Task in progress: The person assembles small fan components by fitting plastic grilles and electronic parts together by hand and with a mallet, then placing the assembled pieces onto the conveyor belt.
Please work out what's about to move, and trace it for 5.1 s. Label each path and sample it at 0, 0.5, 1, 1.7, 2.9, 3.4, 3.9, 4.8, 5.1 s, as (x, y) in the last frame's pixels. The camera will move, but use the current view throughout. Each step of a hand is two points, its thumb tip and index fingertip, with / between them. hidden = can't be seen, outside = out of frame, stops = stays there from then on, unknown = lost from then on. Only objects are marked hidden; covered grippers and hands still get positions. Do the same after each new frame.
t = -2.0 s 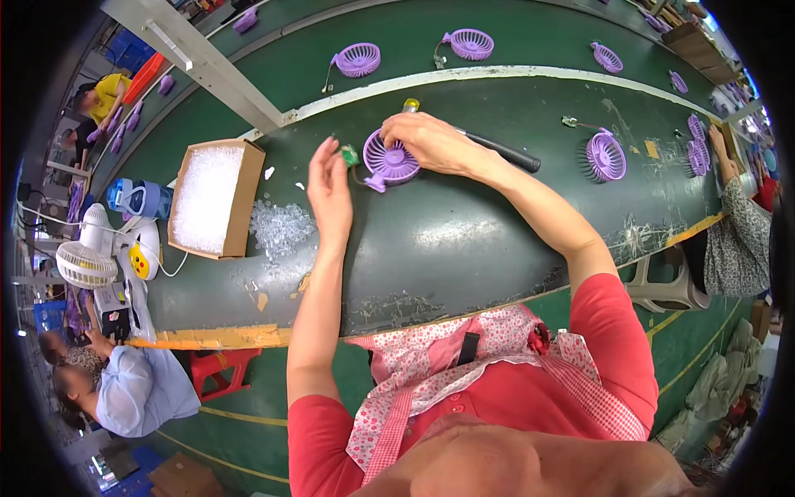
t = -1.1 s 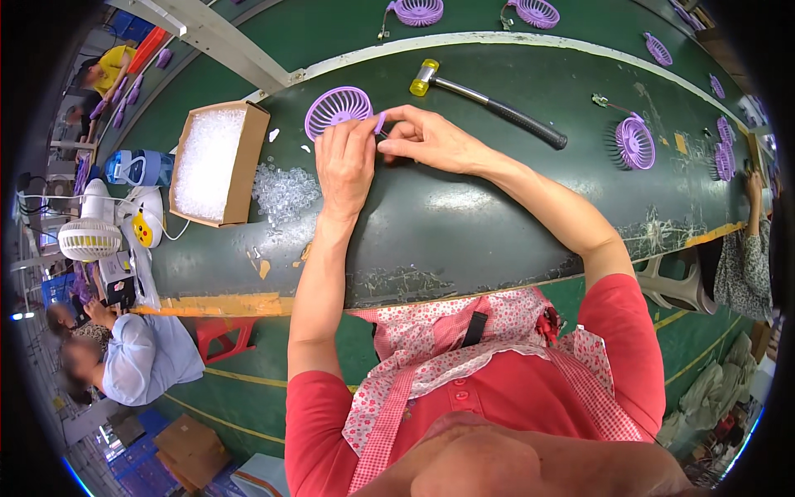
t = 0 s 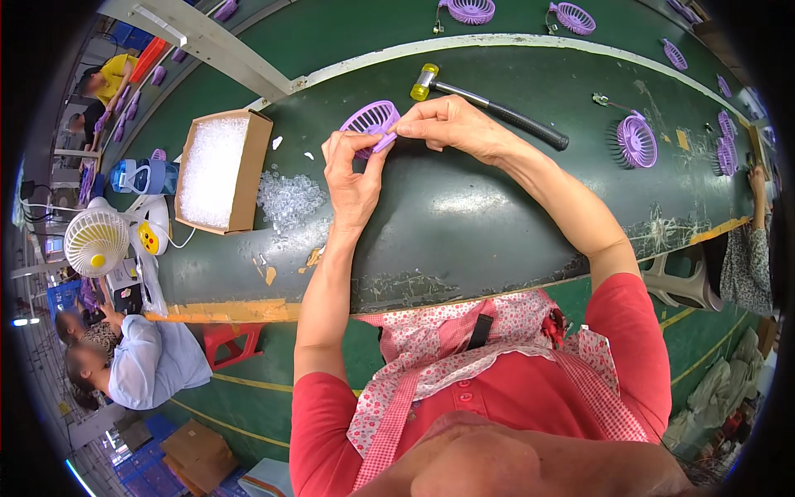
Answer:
purple fan grille with wired circuit board: (370, 128) (399, 152) (410, 146) (412, 146) (382, 165) (389, 171) (400, 170) (397, 172) (391, 173)
left hand: (388, 146)/(377, 142) (392, 146)/(377, 137) (419, 162)/(407, 137) (422, 164)/(416, 139) (299, 145)/(293, 143) (362, 136)/(366, 122) (375, 141)/(376, 127) stops
right hand: (401, 131)/(395, 139) (399, 133)/(395, 136) (425, 112)/(425, 111) (484, 104)/(478, 88) (412, 120)/(410, 114) (400, 132)/(395, 122) (403, 129)/(398, 122) (401, 133)/(407, 124) (399, 134)/(400, 127)

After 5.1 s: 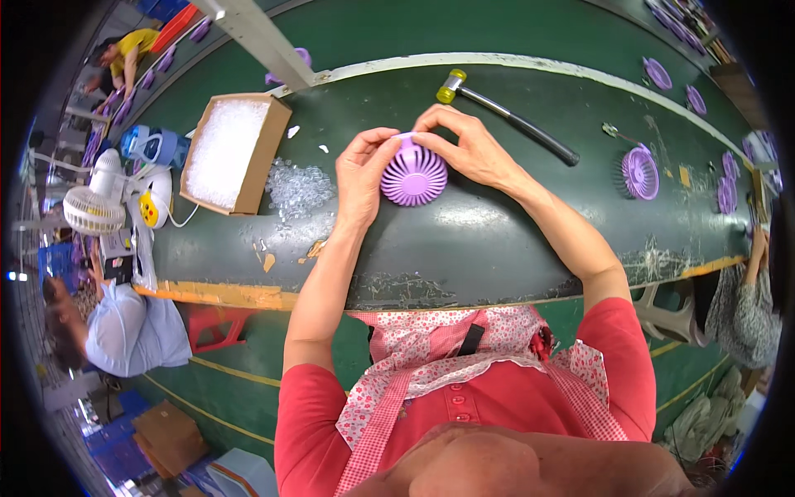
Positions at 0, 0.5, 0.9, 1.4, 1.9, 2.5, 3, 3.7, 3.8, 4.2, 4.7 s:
purple fan grille with wired circuit board: (414, 174) (434, 34) (610, 61) stops
purple fan grille with wired circuit board: (298, 60) (298, 60) (312, 57) (357, 48) (407, 120) (366, 126) (378, 127) (442, 140) (444, 148) (436, 149) (419, 156)
yellow-headed mallet with black handle: (511, 116) (511, 116) (511, 116) (511, 116) (511, 116) (511, 116) (511, 116) (511, 116) (511, 116) (513, 117) (484, 129)
left hand: (393, 142)/(392, 132) (390, 132)/(391, 122) (385, 132)/(386, 121) (364, 131)/(367, 120) (406, 153)/(419, 136) (393, 148)/(398, 135) (392, 147)/(391, 139) (400, 148)/(387, 125) (420, 163)/(410, 136) (431, 171)/(425, 144) (432, 169)/(424, 146)
right hand: (418, 140)/(419, 133) (464, 28)/(467, 19) (339, 68)/(335, 52) (405, 72)/(401, 64) (437, 112)/(422, 109) (404, 158)/(403, 152) (415, 139)/(415, 136) (427, 108)/(427, 110) (436, 114)/(438, 115) (497, 113)/(496, 95) (474, 129)/(468, 113)

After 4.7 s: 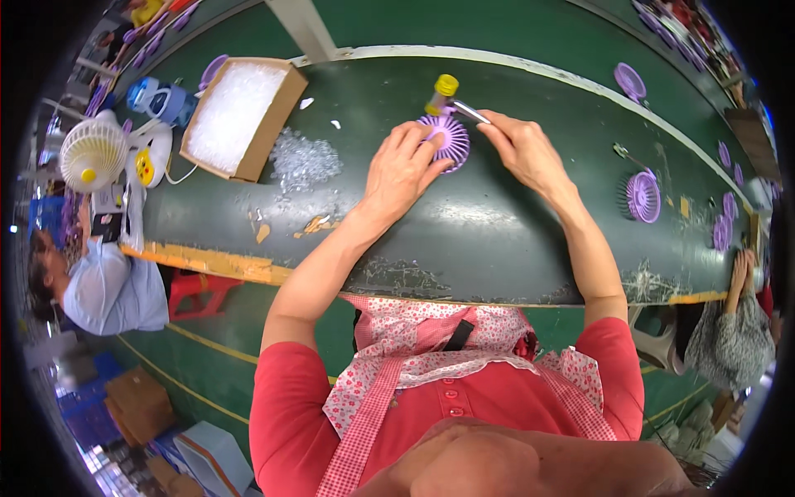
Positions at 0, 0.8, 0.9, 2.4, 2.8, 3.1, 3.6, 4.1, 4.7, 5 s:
purple fan grille with wired circuit board: (442, 143) (428, 146) (435, 145) (428, 166) (439, 162) (442, 159) (438, 162) (436, 162) (449, 161) (468, 173)
yellow-headed mallet with black handle: (499, 128) (535, 120) stops
left hand: (441, 160)/(437, 137) (293, 131)/(293, 130) (303, 122)/(300, 120) (396, 122)/(401, 113) (400, 122)/(410, 114) (400, 127)/(406, 115) (397, 127)/(399, 119) (390, 123)/(395, 114) (402, 127)/(408, 117) (411, 139)/(412, 128)
right hand: (489, 126)/(485, 110) (441, 114)/(440, 108) (442, 112)/(441, 109) (427, 127)/(424, 126) (432, 127)/(432, 124) (435, 125)/(436, 120) (431, 127)/(430, 121) (430, 128)/(429, 121) (434, 121)/(430, 120) (432, 135)/(414, 140)

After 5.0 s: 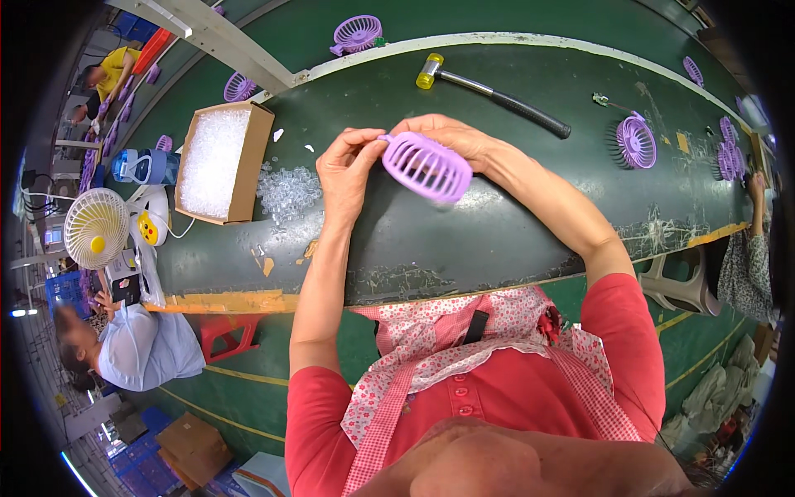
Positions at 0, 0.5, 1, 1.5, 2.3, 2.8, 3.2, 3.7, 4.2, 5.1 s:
purple fan grille with wired circuit board: (426, 168) (440, 156) (511, 5) (629, 36) stops
purple fan grille with wired circuit board: (358, 32) (358, 32) (358, 32) (421, 13) (346, 126) (346, 125) (367, 125) (387, 131) (414, 124) (381, 143)
yellow-headed mallet with black handle: (494, 94) (494, 94) (494, 94) (494, 94) (494, 94) (494, 94) (494, 94) (494, 94) (494, 94) (477, 103)
left hand: (383, 143)/(381, 132) (395, 147)/(396, 132) (379, 125)/(380, 110) (379, 127)/(375, 109) (379, 140)/(376, 132) (375, 140)/(374, 131) (386, 142)/(377, 136) (392, 148)/(381, 139) (402, 143)/(382, 115) (410, 150)/(399, 128)
right hand: (402, 134)/(386, 142) (411, 133)/(395, 143) (472, 6)/outside (401, 39)/(409, 30) (395, 133)/(396, 129) (389, 149)/(393, 141) (396, 128)/(388, 131) (402, 130)/(396, 139) (416, 93)/(416, 92) (466, 101)/(460, 87)

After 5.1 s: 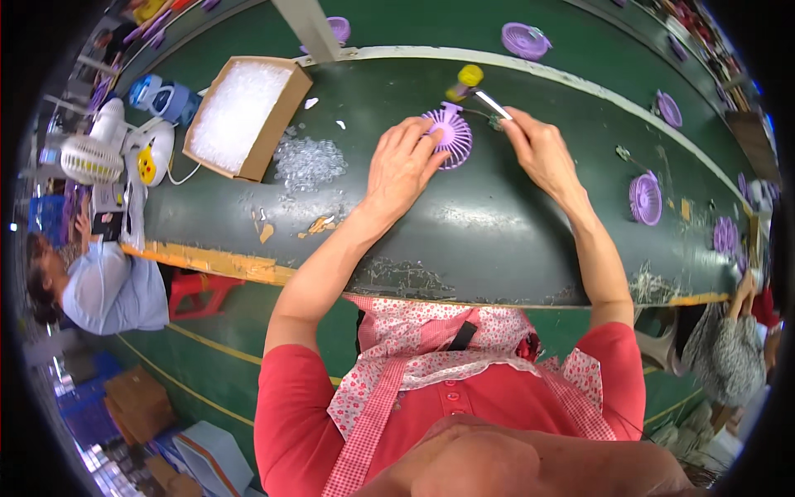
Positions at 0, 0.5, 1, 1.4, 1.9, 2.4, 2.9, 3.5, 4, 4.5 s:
purple fan grille with wired circuit board: (445, 139) (438, 140) (444, 150) (445, 159) (455, 159) (461, 169) (460, 159) (463, 135) (496, 84) (455, 139)
left hand: (441, 154)/(437, 130) (304, 126)/(298, 120) (382, 113)/(386, 106) (401, 121)/(406, 111) (411, 126)/(415, 117) (421, 135)/(421, 123) (410, 131)/(410, 117) (414, 131)/(400, 106) (416, 129)/(400, 101) (423, 140)/(418, 128)
right hand: (507, 123)/(505, 108) (466, 114)/(460, 101) (447, 117)/(442, 109) (437, 126)/(433, 115) (441, 123)/(436, 117) (439, 130)/(435, 123) (442, 131)/(446, 124) (446, 126)/(451, 119) (469, 103)/(474, 95) (436, 141)/(440, 134)

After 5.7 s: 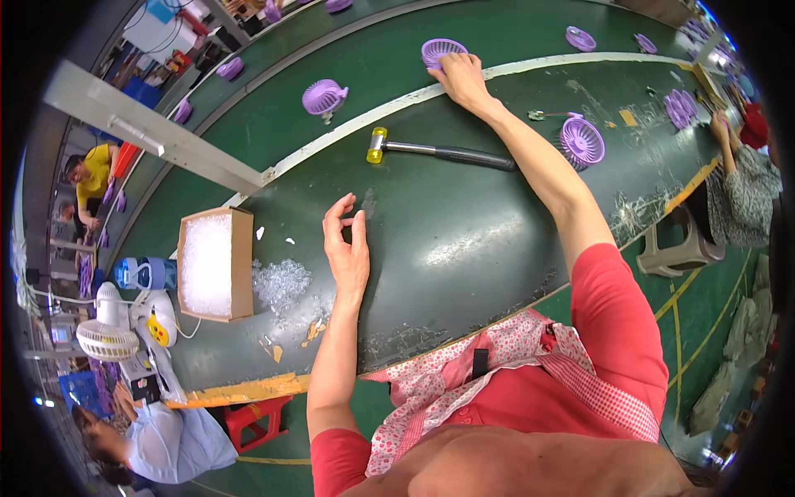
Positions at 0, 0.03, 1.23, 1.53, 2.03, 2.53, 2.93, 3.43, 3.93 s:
purple fan grille with wired circuit board: (442, 53) (430, 56) (309, 227) (301, 229) (325, 224) (358, 220) (362, 225) (351, 237) (358, 237)
yellow-headed mallet with black handle: (440, 152) (440, 152) (440, 152) (440, 152) (440, 152) (440, 152) (432, 149) (427, 166) (438, 157)
left hand: (357, 216)/(347, 198) (356, 216)/(344, 197) (347, 221)/(335, 213) (342, 223)/(338, 219) (352, 224)/(340, 222) (363, 219)/(341, 206) (389, 232)/(365, 211) (393, 233)/(370, 213) (259, 256)/(258, 251)
right hand: (428, 75)/(436, 66) (418, 79)/(425, 69) (361, 209)/(362, 206) (357, 225)/(355, 217) (359, 208)/(353, 210) (365, 178)/(368, 178) (420, 150)/(411, 135) (416, 168)/(411, 157) (377, 186)/(367, 180)

